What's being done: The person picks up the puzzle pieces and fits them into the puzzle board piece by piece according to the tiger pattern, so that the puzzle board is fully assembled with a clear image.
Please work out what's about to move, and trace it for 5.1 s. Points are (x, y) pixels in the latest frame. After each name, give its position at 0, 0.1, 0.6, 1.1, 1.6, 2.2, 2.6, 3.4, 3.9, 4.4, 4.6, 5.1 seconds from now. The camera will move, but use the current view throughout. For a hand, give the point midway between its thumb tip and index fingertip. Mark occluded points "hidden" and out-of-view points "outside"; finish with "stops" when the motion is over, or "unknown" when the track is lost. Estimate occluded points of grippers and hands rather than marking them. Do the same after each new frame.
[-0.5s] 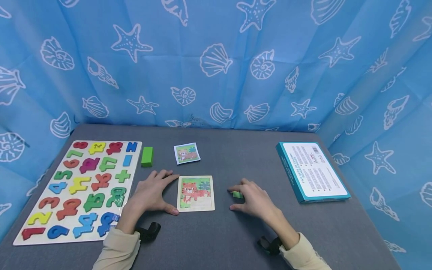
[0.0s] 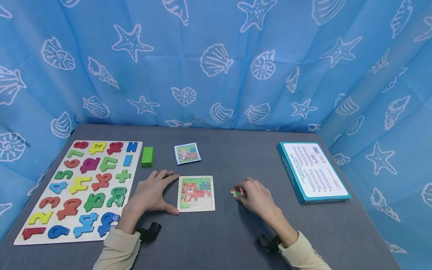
red and green jigsaw edge piece: (237, 192) (237, 192) (233, 195) (232, 197) (233, 197) (233, 198) (232, 197) (225, 196) (221, 198) (197, 203) (193, 203) (200, 202)
right hand: (238, 194) (238, 195) (234, 195) (235, 197) (236, 198) (237, 199) (237, 197) (228, 197) (224, 199) (202, 206) (198, 205) (206, 203)

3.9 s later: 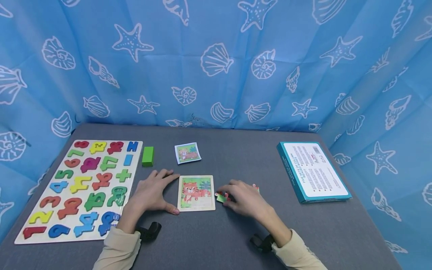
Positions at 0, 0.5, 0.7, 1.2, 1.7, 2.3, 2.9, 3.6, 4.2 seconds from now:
red and green jigsaw edge piece: (221, 197) (197, 202) (193, 202) (200, 202) (196, 202) stops
right hand: (224, 199) (202, 205) (198, 204) (206, 202) (200, 202) (197, 205) (240, 191) (250, 193) (254, 197)

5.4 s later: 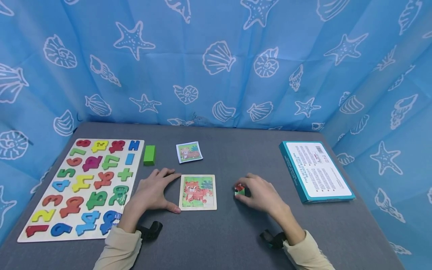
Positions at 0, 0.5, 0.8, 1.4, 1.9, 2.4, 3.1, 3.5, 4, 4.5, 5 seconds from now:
red and green jigsaw corner piece: (240, 190) (218, 196) (211, 200) (211, 201) (211, 201) (213, 201) (211, 201) stops
right hand: (239, 192) (217, 199) (211, 204) (211, 207) (212, 206) (213, 206) (211, 207) stops

